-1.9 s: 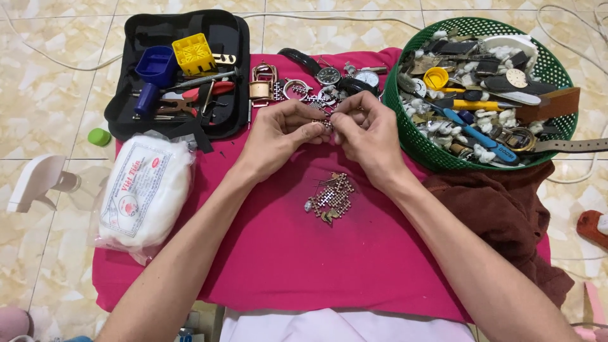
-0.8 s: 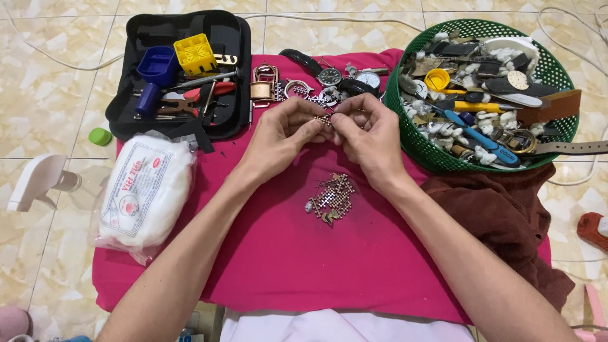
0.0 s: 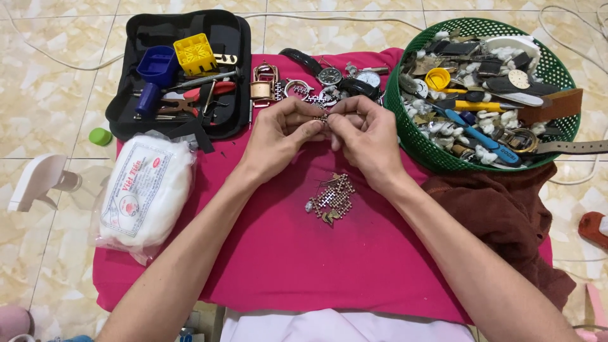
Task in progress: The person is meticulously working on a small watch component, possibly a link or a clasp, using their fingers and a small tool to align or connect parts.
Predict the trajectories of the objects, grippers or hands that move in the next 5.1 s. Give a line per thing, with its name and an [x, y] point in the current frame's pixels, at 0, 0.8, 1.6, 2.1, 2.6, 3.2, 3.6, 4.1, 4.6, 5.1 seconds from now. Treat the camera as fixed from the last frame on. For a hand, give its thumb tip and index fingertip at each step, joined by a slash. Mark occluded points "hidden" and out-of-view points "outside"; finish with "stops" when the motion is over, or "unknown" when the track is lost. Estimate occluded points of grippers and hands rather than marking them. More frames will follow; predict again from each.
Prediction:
left hand: [318, 124]/[323, 110] [319, 125]/[323, 112] [317, 123]/[317, 112] [314, 119]/[318, 107] [322, 128]/[331, 111] [327, 137]/[329, 115] [328, 134]/[325, 120] [327, 140]/[323, 126] stops

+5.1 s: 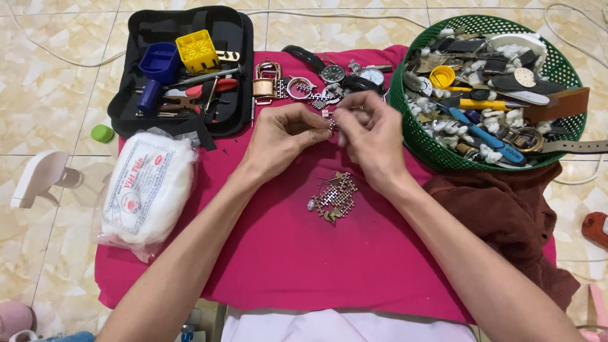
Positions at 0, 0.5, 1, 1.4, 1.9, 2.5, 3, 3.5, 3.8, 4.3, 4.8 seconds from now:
small metal watch band link section: [333, 123] [317, 106] [317, 106] [319, 108] [322, 113] [323, 114] [324, 114] [330, 116] [332, 114] [330, 117] [326, 123]
slim silver watch tool: hidden [328, 126] [339, 116] [340, 106] [335, 121] [345, 93] [341, 99] [341, 99] [343, 91] [330, 104] hidden
left hand: [330, 138]/[328, 125] [313, 112]/[309, 104] [313, 112]/[308, 104] [316, 115]/[313, 106] [319, 118]/[315, 110] [322, 120]/[318, 111] [319, 121]/[317, 111] [323, 130]/[324, 121] [322, 125]/[326, 112] [320, 128]/[326, 111] [314, 123]/[326, 113]
right hand: [339, 113]/[338, 104] [346, 122]/[340, 119] [341, 120]/[339, 114] [351, 101]/[354, 94] [332, 127]/[335, 121] [363, 104]/[354, 94] [338, 127]/[340, 125] [345, 122]/[342, 105] [350, 122]/[342, 107] [347, 114]/[342, 101] [335, 123]/[333, 114]

